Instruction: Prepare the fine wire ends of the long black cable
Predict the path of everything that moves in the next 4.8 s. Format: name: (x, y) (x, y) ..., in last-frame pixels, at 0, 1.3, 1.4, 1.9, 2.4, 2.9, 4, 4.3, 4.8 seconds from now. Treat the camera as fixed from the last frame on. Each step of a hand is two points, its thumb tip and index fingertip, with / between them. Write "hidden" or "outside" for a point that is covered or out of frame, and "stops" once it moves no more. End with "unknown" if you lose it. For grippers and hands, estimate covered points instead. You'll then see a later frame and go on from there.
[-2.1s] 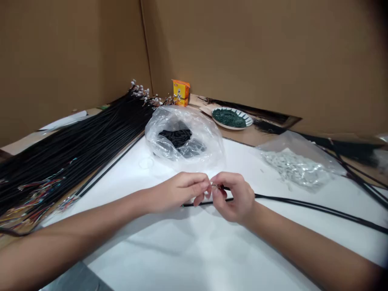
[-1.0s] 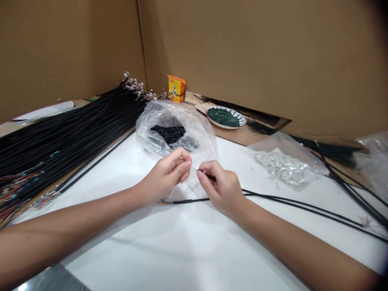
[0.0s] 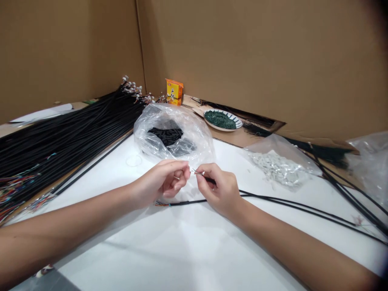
long black cable with fine wire ends: (272, 198) (266, 194) (265, 194) (263, 194) (263, 191) (261, 189) stops
left hand: (190, 163)/(187, 180) (192, 181)/(184, 188) (193, 182)/(186, 188) (195, 186)/(187, 192) (195, 188)/(187, 194) (193, 190)/(182, 194) (193, 184)/(184, 190) (188, 182)/(181, 189) (188, 184)/(181, 190)
right hand: (200, 177)/(197, 174) (198, 179)/(194, 181) (197, 181)/(195, 181) (200, 184)/(199, 187) (202, 188)/(200, 194) (204, 188)/(199, 198) (202, 183)/(198, 188) (196, 184)/(191, 184) (196, 186)/(190, 186)

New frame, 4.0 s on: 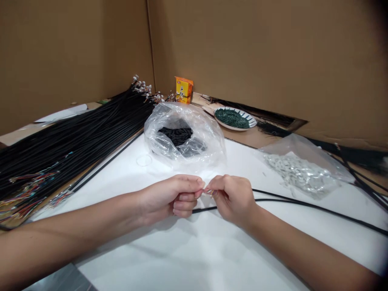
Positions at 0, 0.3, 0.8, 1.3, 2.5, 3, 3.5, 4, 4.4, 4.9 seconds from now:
left hand: (205, 188)/(195, 194) (199, 185)/(191, 193) (198, 187)/(192, 194) (198, 184)/(191, 192) (200, 178)/(189, 186) (201, 180)/(190, 186) (203, 179)/(190, 186) (197, 178)/(185, 186) (192, 173)/(181, 182) (194, 175)/(181, 185)
right hand: (213, 187)/(209, 192) (207, 187)/(201, 187) (207, 189)/(201, 189) (206, 188)/(201, 187) (204, 184)/(202, 182) (205, 185)/(202, 184) (204, 185)/(200, 184) (204, 183)/(200, 181) (202, 184)/(201, 183) (204, 186)/(201, 184)

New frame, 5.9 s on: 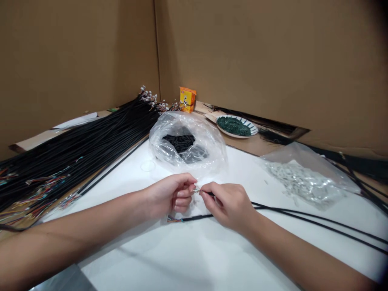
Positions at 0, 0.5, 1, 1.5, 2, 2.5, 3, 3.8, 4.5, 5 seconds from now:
long black cable with fine wire ends: (284, 209) (283, 207) (280, 206) stops
left hand: (197, 183)/(187, 190) (196, 183)/(187, 190) (195, 183)/(186, 190) (197, 182)/(190, 190) (199, 184)/(189, 195) (197, 186)/(190, 191) (196, 182)/(189, 188) (198, 181)/(196, 192) (199, 187)/(195, 194) (200, 190)/(194, 196)
right hand: (204, 195)/(202, 195) (204, 195)/(203, 196) (204, 195)/(202, 195) (203, 196)/(200, 196) (203, 197)/(199, 195) (204, 195)/(202, 197) (205, 197)/(202, 198) (207, 187)/(204, 185) (207, 189)/(206, 186) (209, 189)/(207, 187)

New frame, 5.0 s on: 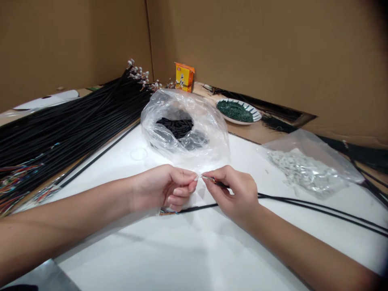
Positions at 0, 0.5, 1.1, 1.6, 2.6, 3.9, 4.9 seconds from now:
left hand: (197, 181)/(190, 188) (196, 181)/(187, 190) (197, 183)/(188, 190) (198, 182)/(187, 189) (199, 180)/(191, 188) (203, 192)/(186, 204) (203, 189)/(189, 201)
right hand: (207, 179)/(205, 178) (205, 185)/(201, 184) (204, 184)/(202, 183) (205, 185)/(200, 183) (203, 183)/(201, 181) (204, 206)/(208, 212) (217, 215)/(209, 221)

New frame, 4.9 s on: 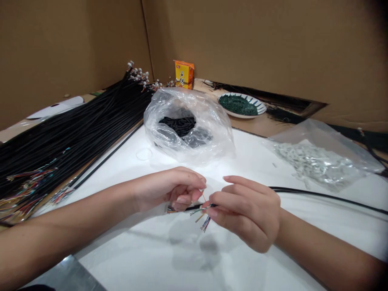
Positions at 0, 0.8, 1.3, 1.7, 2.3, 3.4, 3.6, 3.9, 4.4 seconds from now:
long black cable with fine wire ends: (298, 191) (305, 193) (312, 195) (318, 198) (299, 194) (305, 191) stops
left hand: (209, 185)/(195, 198) (203, 178)/(194, 193) (203, 175)/(194, 191) (203, 179)/(191, 189) (201, 176)/(192, 185) (204, 177)/(191, 189) (204, 178)/(191, 189) stops
right hand: (224, 210)/(217, 216) (209, 186)/(209, 177) (209, 187)/(208, 181) (212, 183)/(207, 181) (208, 183)/(208, 183) (215, 192)/(217, 194) (215, 193)/(215, 192) (215, 192)/(211, 189) (220, 197)/(211, 191)

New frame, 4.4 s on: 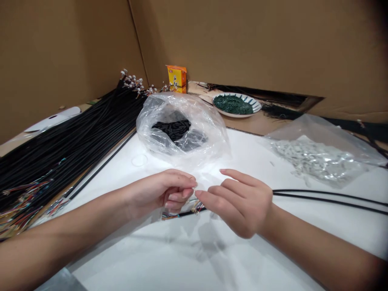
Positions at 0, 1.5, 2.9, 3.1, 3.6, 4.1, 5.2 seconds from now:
long black cable with fine wire ends: (297, 191) (284, 191) (304, 195) (315, 196) (309, 190) (310, 185) (290, 180)
left hand: (198, 184)/(182, 195) (200, 194)/(188, 199) (198, 168)/(188, 184) (200, 172)/(190, 187) (201, 169)/(189, 186) (202, 172)/(185, 185) (196, 171)/(181, 180)
right hand: (212, 201)/(203, 195) (204, 192)/(202, 194) (198, 168)/(196, 190) (190, 186)/(197, 195) (203, 181)/(198, 187) (209, 181)/(210, 188) (212, 179)/(213, 189)

